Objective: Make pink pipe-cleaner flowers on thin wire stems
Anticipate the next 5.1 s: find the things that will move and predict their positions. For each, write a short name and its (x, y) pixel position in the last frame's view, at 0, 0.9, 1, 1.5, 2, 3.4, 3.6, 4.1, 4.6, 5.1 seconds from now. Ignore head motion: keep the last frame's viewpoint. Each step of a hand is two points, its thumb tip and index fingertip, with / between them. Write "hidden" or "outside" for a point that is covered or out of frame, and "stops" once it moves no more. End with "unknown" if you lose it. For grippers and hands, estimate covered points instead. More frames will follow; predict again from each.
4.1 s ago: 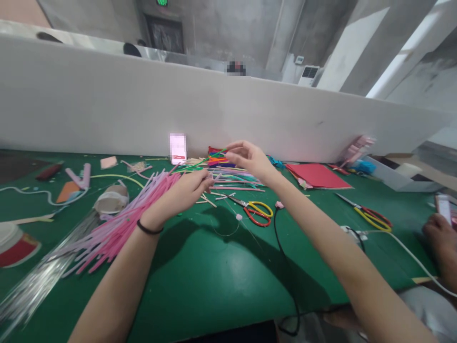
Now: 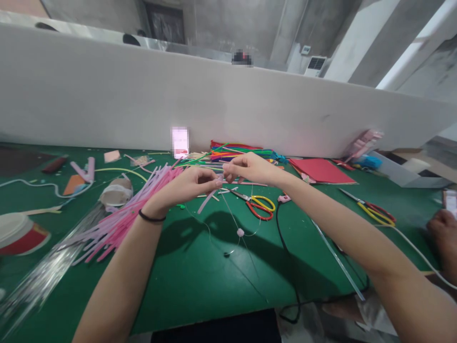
pink pipe-cleaner flower on thin wire stem: (236, 219) (234, 227) (228, 229) (229, 225) (249, 221) (231, 213) (232, 213) (243, 214) (233, 230) (234, 237)
left hand: (223, 184)/(215, 195) (222, 198)/(219, 193) (223, 196)/(220, 193) (212, 165)/(214, 171) (228, 194)/(237, 183) (223, 179)/(217, 184) (222, 179)/(217, 186) (226, 184)/(225, 187) (227, 183)/(222, 193) (228, 185)/(223, 196)
right hand: (222, 170)/(225, 181) (230, 186)/(229, 189) (230, 189)/(229, 192) (232, 184)/(231, 189) (221, 186)/(217, 182) (234, 182)/(234, 178) (231, 184)/(234, 173) (230, 180)/(231, 181) (232, 179)/(233, 180) (231, 176)/(231, 177)

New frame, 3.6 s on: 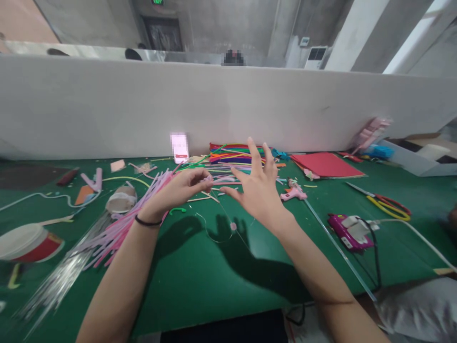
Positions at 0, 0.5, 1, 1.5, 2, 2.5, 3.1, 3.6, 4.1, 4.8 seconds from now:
pink pipe-cleaner flower on thin wire stem: (226, 214) (237, 215) (227, 232) (228, 239) (228, 239) (223, 245) (219, 241) (196, 214) (184, 179) (181, 216)
left hand: (215, 182)/(211, 188) (218, 186)/(219, 189) (219, 186)/(216, 195) (219, 187)/(216, 198) (226, 196)/(225, 198) (230, 199)/(231, 201) (225, 195)/(225, 197) (196, 170)/(198, 165) (203, 166)/(207, 170) (217, 211)/(219, 212)
right hand: (223, 186)/(227, 175) (222, 182)/(225, 183) (224, 181)/(226, 182) (223, 178)/(223, 180) (224, 189)/(227, 190) (230, 192)/(230, 198) (227, 194)/(221, 193) (221, 161)/(218, 159) (213, 176)/(213, 181) (215, 205)/(216, 206)

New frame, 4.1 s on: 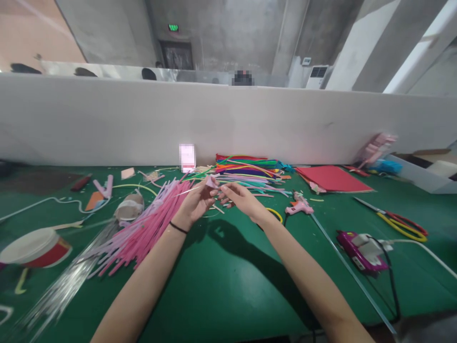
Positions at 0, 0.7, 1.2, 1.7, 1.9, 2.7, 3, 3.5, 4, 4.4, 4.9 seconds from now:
pink pipe-cleaner flower on thin wire stem: (193, 190) (187, 225) (194, 221) (195, 213) (195, 213) (194, 214) (192, 213) (186, 213) (185, 212) stops
scissors with one red and one yellow handle: (268, 215) (268, 215) (268, 215) (268, 215) (268, 215) (268, 215) (268, 215) (268, 215) (268, 215) (254, 219) (238, 233)
left hand: (212, 177)/(215, 181) (223, 222)/(225, 223) (226, 224)/(224, 221) (221, 215)/(220, 223) (222, 215)/(219, 224) (221, 217)/(219, 226) (220, 217)/(218, 222) (216, 213)/(217, 214) (215, 212)/(214, 213) (215, 212)/(214, 214) (211, 210)/(213, 212)
right hand: (221, 187)/(220, 192) (222, 216)/(222, 217) (225, 216)/(226, 219) (223, 218)/(222, 219) (224, 219)/(223, 220) (222, 219)/(223, 222) (221, 217)/(221, 219) (229, 227)/(230, 224) (263, 227)/(263, 220) (269, 226)/(264, 216) (239, 232)/(244, 213)

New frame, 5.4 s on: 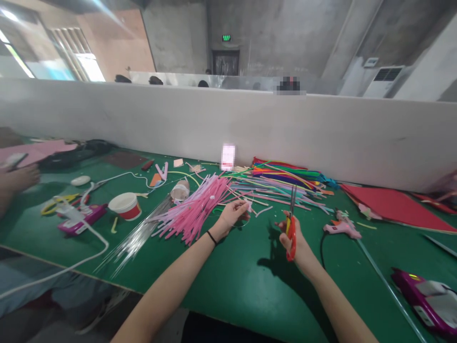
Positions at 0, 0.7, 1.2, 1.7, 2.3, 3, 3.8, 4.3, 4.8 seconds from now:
pink pipe-cleaner flower on thin wire stem: (224, 202) (224, 205) (228, 226) (227, 222) (226, 222) (224, 218) (230, 221) (234, 226) (235, 226)
scissors with one red and one yellow handle: (291, 227) (278, 229) (280, 226) (280, 225) (273, 226) (274, 225) (285, 255) stops
left hand: (251, 205)/(251, 208) (258, 216)/(256, 203) (263, 220)/(260, 207) (259, 213)/(259, 209) (259, 212)/(256, 211) (254, 211)/(252, 209) (265, 223)/(262, 223) (270, 232)/(266, 232) (271, 236)/(266, 236)
right hand: (279, 231)/(284, 212) (276, 235)/(274, 218) (276, 228)/(279, 212) (277, 228)/(280, 212) (272, 226)/(273, 221) (269, 222)/(277, 224) (278, 215)/(274, 222) (271, 224)/(268, 229) (271, 227)/(269, 231)

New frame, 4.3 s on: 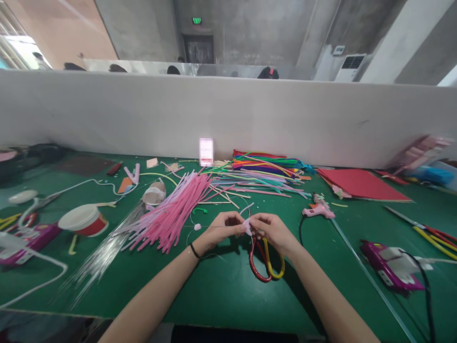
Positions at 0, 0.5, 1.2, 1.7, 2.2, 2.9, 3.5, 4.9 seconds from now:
left hand: (249, 228)/(246, 228) (251, 232)/(246, 232) (251, 230)/(246, 233) (250, 226)/(246, 231) (248, 226)/(245, 231) (245, 223)/(242, 228) stops
right hand: (250, 220)/(248, 224) (250, 222)/(250, 226) (250, 219)/(249, 227) (250, 219)/(251, 229) (248, 221)/(249, 231) (246, 224)/(249, 234) (246, 225)/(249, 234) (247, 220)/(246, 231)

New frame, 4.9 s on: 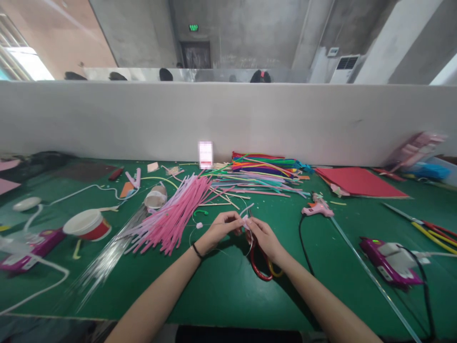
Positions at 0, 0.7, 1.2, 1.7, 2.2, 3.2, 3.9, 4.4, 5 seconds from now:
pink pipe-cleaner flower on thin wire stem: (214, 224) (221, 214) (226, 233) (223, 228) (236, 231) (232, 226) (235, 227) (244, 237) (235, 250)
scissors with one red and one yellow handle: (261, 252) (261, 252) (261, 252) (261, 252) (261, 252) (261, 252) (268, 240) stops
left hand: (246, 221)/(242, 227) (244, 219)/(241, 224) (240, 223)/(235, 235) (231, 206)/(231, 214) (237, 213)/(236, 220) (234, 210)/(235, 211) (237, 213)/(237, 216) (234, 210)/(234, 214) (227, 205)/(230, 207)
right hand: (247, 220)/(247, 231) (255, 214)/(254, 223) (259, 210)/(259, 221) (261, 207)/(252, 212) (256, 210)/(249, 215) (252, 223)/(247, 222) (260, 214)/(257, 212) (258, 212)/(258, 208) (258, 203)/(257, 208)

